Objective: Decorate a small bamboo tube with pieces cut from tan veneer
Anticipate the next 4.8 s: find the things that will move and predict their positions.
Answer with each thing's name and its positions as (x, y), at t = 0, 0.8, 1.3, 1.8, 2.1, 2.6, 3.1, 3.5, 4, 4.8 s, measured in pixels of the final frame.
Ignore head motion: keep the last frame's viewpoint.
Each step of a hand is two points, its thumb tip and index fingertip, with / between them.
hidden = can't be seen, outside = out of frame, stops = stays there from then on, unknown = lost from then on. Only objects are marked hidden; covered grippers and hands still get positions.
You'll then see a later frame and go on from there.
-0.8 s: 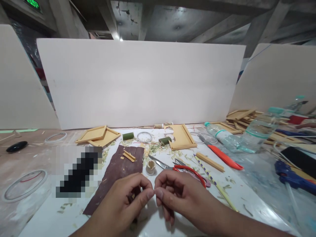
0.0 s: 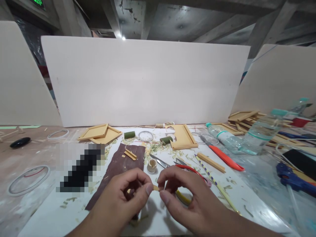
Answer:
small tan veneer piece: (156, 188) (160, 191) (158, 192) (156, 194) (155, 195) (159, 191) (160, 198) (161, 200) (162, 201) (160, 198)
white tape backing strip: hidden hidden hidden hidden hidden (158, 193) (160, 201) (160, 202) (161, 204) hidden
left hand: (155, 183)/(151, 192) (146, 196)/(160, 193) (154, 194)/(156, 202) (160, 190)/(156, 201) (159, 182)/(153, 196) (162, 187)/(154, 199) (165, 190)/(155, 206) (166, 193)/(155, 207) (166, 196)/(156, 208) (160, 198)/(159, 203)
right hand: (160, 193)/(158, 187) (157, 184)/(159, 196) (157, 199)/(161, 196) (154, 198)/(161, 198) (154, 199)/(158, 197) (156, 199)/(160, 198) (159, 197)/(162, 202) (156, 201)/(161, 203) (157, 205)/(161, 203) (161, 199)/(159, 204)

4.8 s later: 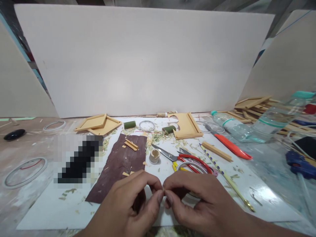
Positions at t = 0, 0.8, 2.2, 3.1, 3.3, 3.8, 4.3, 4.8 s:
small tan veneer piece: (164, 192) (163, 191) (163, 190) (165, 186) (166, 175) (161, 179) (160, 178) (162, 182)
left hand: (164, 192)/(163, 196) (160, 191)/(163, 196) (160, 191)/(160, 195) (152, 182)/(153, 190) (155, 179)/(151, 194) (162, 178)/(158, 188) (160, 174)/(154, 191) (164, 177)/(155, 195)
right hand: (165, 192)/(164, 198) (171, 190)/(164, 195) (169, 191)/(163, 197) (167, 187)/(164, 192) (165, 175)/(168, 183) (163, 177)/(166, 185) (172, 177)/(168, 179) (176, 186)/(167, 184)

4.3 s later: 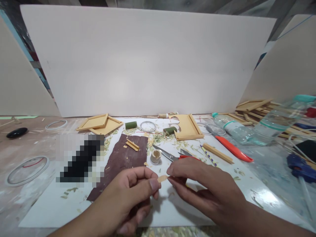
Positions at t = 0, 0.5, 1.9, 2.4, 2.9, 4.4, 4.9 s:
small pale bamboo tube with white band: (156, 157) (156, 157) (156, 151) (154, 166) (160, 183) (165, 188) (165, 188)
small tan veneer piece: (162, 178) (164, 182) hidden (170, 173) (173, 169) (169, 197) (170, 197)
left hand: (162, 174)/(156, 191) (166, 177)/(157, 195) (164, 157)/(162, 148) (157, 163)/(158, 162) (161, 172)/(169, 179) (171, 190)/(169, 173) (171, 192)/(170, 174)
right hand: (174, 177)/(170, 179) (178, 186)/(169, 184) (179, 153)/(178, 156) (174, 173)/(175, 174) (178, 169)/(179, 169) (181, 205)/(178, 199) (182, 205)/(179, 200)

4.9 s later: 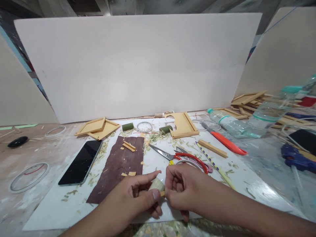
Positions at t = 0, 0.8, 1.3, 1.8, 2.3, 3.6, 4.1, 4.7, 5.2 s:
small pale bamboo tube with white band: (157, 186) (157, 185) (155, 181) (159, 193) (158, 193) (152, 182) (146, 181) stops
small tan veneer piece: (162, 194) (160, 192) (152, 182) hidden hidden hidden hidden hidden hidden
left hand: (162, 189)/(164, 172) (163, 186)/(166, 176) (156, 177)/(170, 184) (160, 182)/(171, 206) (163, 184)/(172, 203) (153, 184)/(154, 171) (122, 162)/(125, 150) (98, 155)/(98, 139) (126, 165)/(130, 156)
right hand: (174, 201)/(171, 196) (170, 199)/(168, 192) (157, 169)/(158, 171) (155, 177)/(158, 180) (155, 178)/(158, 180) (169, 195)/(167, 197) (170, 195)/(168, 199) (170, 195)/(168, 200) (167, 192)/(167, 201)

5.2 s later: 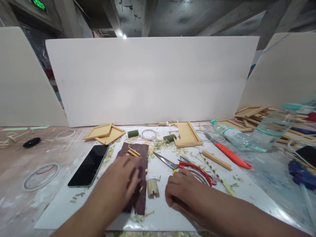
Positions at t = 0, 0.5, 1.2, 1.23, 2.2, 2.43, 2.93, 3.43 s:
black smartphone: (89, 166) (89, 166) (89, 166) (89, 166) (89, 166) (89, 166) (91, 163) (77, 178)
left hand: (133, 170)/(136, 162) (101, 156)/(96, 151) (87, 160)/(84, 164) (86, 160)/(83, 165) unknown
right hand: (172, 200)/(173, 209) (176, 202)/(175, 212) (174, 194)/(174, 203) (174, 193)/(174, 204) (173, 192)/(173, 201) (168, 182)/(166, 188) (167, 185)/(162, 189) (165, 183)/(162, 185)

